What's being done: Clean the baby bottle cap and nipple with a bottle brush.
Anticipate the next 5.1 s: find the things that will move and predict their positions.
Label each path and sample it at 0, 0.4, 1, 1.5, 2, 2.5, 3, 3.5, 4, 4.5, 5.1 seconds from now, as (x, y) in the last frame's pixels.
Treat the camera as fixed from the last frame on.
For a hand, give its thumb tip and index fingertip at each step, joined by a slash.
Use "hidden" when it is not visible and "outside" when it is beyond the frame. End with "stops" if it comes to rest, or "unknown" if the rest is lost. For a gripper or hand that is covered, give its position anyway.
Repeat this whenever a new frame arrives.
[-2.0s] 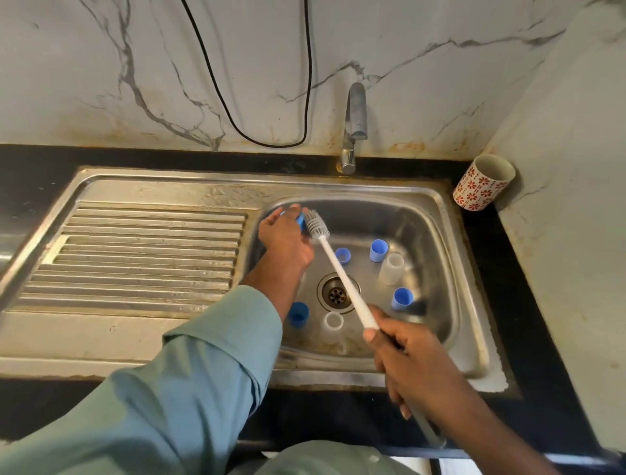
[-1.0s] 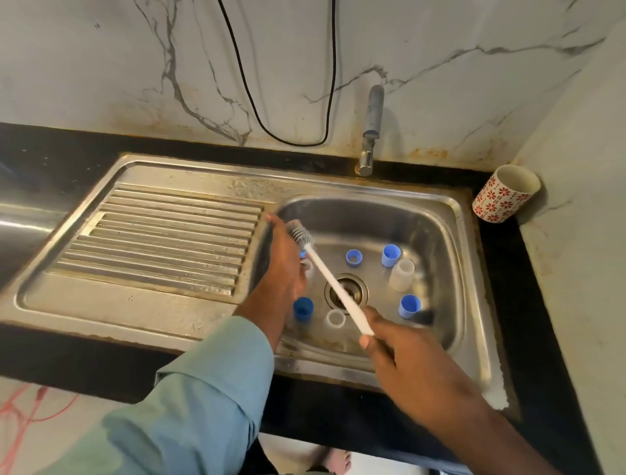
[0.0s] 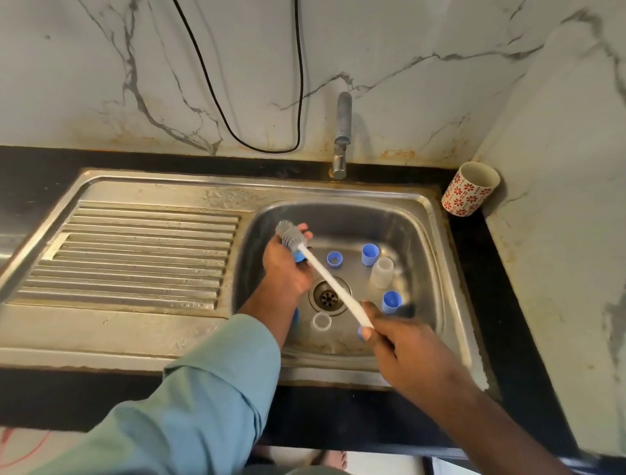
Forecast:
white and grey bottle brush: (363, 319) (350, 325) (298, 296) (303, 300) (375, 269) (419, 278) (417, 282) (379, 269) (328, 280) (318, 291) (339, 293)
turquoise bottle collar ring: (297, 254) (284, 250) (265, 244) (296, 250) (324, 256) (334, 276) (344, 294) (353, 311) stops
periwinkle blue bottle collar ring: (362, 332) (362, 332) (362, 332) (362, 332) (362, 332) (362, 332) (381, 334) (284, 253) (237, 251) (236, 245) (257, 243)
left hand: (287, 236)/(309, 227) (280, 226)/(299, 220) (259, 227)/(279, 225) (255, 219)/(270, 218) (326, 241)/(332, 243) (377, 311)/(366, 300) (379, 333)/(380, 327) (284, 233)/(292, 252) (238, 230)/(243, 247) (240, 226)/(243, 242) (260, 219)/(263, 238)
right hand: (363, 324)/(355, 293) (350, 329)/(341, 303) (299, 300)/(293, 312) (303, 300)/(295, 302) (374, 270)/(369, 263) (418, 279)/(415, 268) (415, 282)/(411, 269) (388, 276)/(373, 248) (337, 280)/(328, 270) (323, 292)/(320, 293) (350, 302)/(338, 312)

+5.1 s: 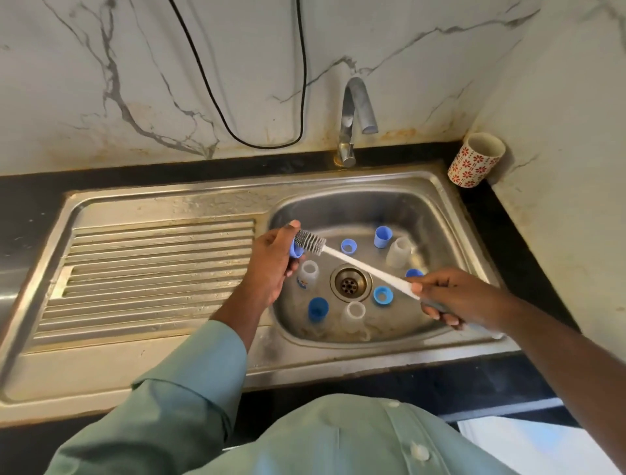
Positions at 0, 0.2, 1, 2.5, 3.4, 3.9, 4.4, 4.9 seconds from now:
white and grey bottle brush: (399, 284) (406, 270) (404, 266) (419, 238) (367, 262) (377, 250) (376, 254) (373, 263)
periwinkle blue bottle collar ring: (296, 247) (303, 264) (312, 230) (296, 211) (291, 205) (317, 209) (304, 202) (299, 187)
left hand: (295, 222)/(302, 241) (310, 236)/(311, 256) (320, 219)/(321, 218) (294, 206)/(295, 191) (304, 213)/(299, 199) (317, 211)/(318, 203) (291, 193)/(307, 200) (307, 180)/(312, 186)
right hand: (410, 290)/(406, 303) (419, 272)/(405, 269) (418, 267)/(414, 274) (428, 247)/(424, 264) (365, 253)/(362, 275) (374, 246)/(367, 260) (376, 252)/(367, 265) (372, 259)/(370, 284)

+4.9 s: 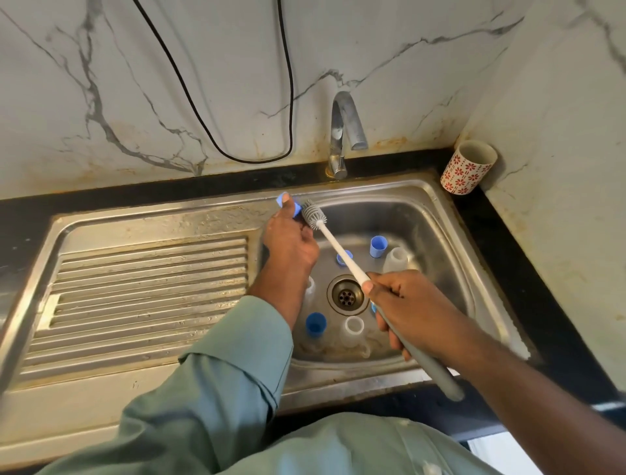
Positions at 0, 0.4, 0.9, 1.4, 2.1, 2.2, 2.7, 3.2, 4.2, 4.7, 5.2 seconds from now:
white and grey bottle brush: (367, 285) (364, 294) (352, 288) (359, 283) (372, 292) (369, 279) (399, 293) (364, 299) (380, 307) (391, 312) (442, 311)
periwinkle blue bottle collar ring: (289, 205) (284, 207) (281, 226) (290, 228) (288, 229) (303, 231) (308, 258) (285, 241) (296, 242) (322, 254) (354, 246)
left hand: (297, 197)/(302, 202) (283, 194)/(290, 204) (264, 207)/(293, 211) (279, 202)/(294, 207) (283, 210)/(292, 216) (305, 217)/(306, 222) (317, 257)/(301, 185) (258, 212)/(301, 226) (277, 223)/(306, 234) (295, 227)/(328, 239) (338, 221)/(367, 238)
right hand: (366, 281)/(364, 307) (366, 299)/(362, 298) (354, 295)/(345, 279) (361, 289)/(361, 301) (371, 295)/(364, 306) (372, 284)/(361, 286) (410, 299)/(396, 297) (364, 307)/(358, 295) (386, 317)/(373, 308) (400, 324)/(385, 314) (444, 319)/(434, 320)

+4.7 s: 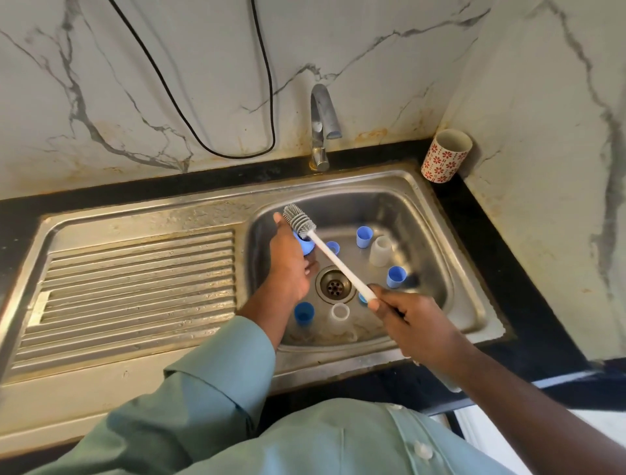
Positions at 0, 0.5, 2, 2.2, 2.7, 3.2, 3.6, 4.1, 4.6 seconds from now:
white and grey bottle brush: (367, 293) (414, 289) (445, 269) (436, 269) (384, 273) (354, 254) (353, 273) (377, 269) (388, 258)
periwinkle blue bottle collar ring: (303, 243) (333, 234) (397, 315) stops
clear silicone bottle nipple: hidden hidden hidden hidden (284, 231) (258, 228) (280, 220) (298, 211) (301, 221)
left hand: (275, 217)/(309, 228) (317, 210)/(345, 226) (381, 318)/(380, 311) (380, 296)/(375, 295) (280, 224)/(285, 226) (255, 225)/(264, 220) (285, 209)/(285, 206) (295, 206)/(296, 200) (302, 214)/(304, 208)
right hand: (375, 303)/(362, 295) (416, 296)/(407, 298) (449, 273)/(436, 263) (440, 275)/(430, 264) (385, 278)/(371, 252) (369, 265)/(351, 238) (358, 274)/(351, 269) (383, 269)/(372, 263) (403, 282)/(392, 248)

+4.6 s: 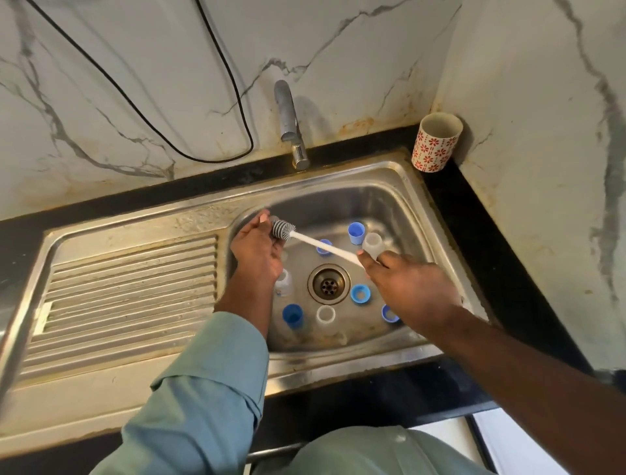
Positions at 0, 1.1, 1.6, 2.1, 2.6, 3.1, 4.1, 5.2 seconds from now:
white and grey bottle brush: (360, 261) (339, 271) (344, 264) (343, 268) (331, 270) (347, 265) (356, 269) (298, 274)
clear silicone bottle nipple: (271, 225) (265, 236) (261, 234) (260, 231) (258, 223) (265, 239) (268, 256) (266, 243)
left hand: (272, 219)/(274, 212) (266, 228)/(268, 225) (263, 228)/(267, 225) (260, 225)/(265, 221) (250, 210)/(260, 212) (265, 219)/(269, 233) (271, 246)/(272, 255) (263, 254)/(265, 243)
right hand: (377, 287)/(365, 250) (355, 287)/(344, 269) (363, 285)/(355, 266) (340, 286)/(340, 269) (330, 274)/(328, 283) (344, 263)/(342, 248) (358, 280)/(356, 259) (299, 276)/(298, 285)

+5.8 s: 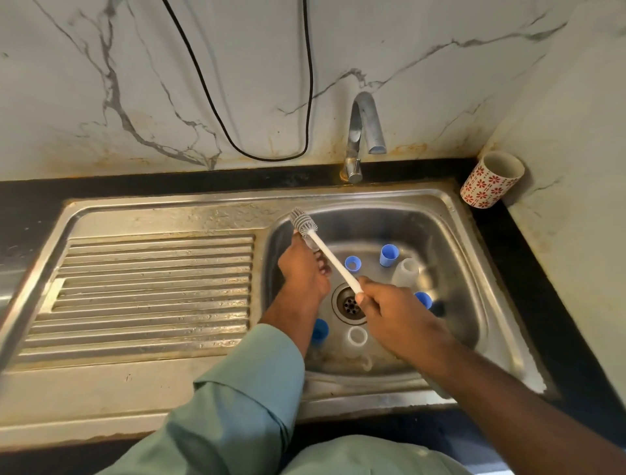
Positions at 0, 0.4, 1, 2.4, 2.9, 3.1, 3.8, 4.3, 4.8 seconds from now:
white and grey bottle brush: (357, 289) (369, 297) (361, 286) (360, 281) (356, 281) (378, 302) (372, 318) (376, 302) (375, 317)
clear silicone bottle nipple: (310, 241) (298, 237) (306, 237) (297, 241) (305, 235) (291, 235) (293, 235) (314, 239) (303, 243)
left hand: (305, 232)/(317, 243) (299, 234)/(305, 241) (298, 233)/(305, 238) (299, 243)/(305, 242) (294, 231)/(305, 232) (277, 225)/(289, 221) (280, 221)/(298, 227) (303, 231)/(318, 238) (292, 229)/(312, 245)
right hand: (359, 290)/(353, 295) (373, 301)/(365, 300) (362, 285)/(354, 286) (363, 280)/(358, 291) (356, 278)/(352, 293) (377, 302)/(373, 318) (369, 315)/(359, 325) (375, 303)/(363, 308) (372, 316)/(364, 323)

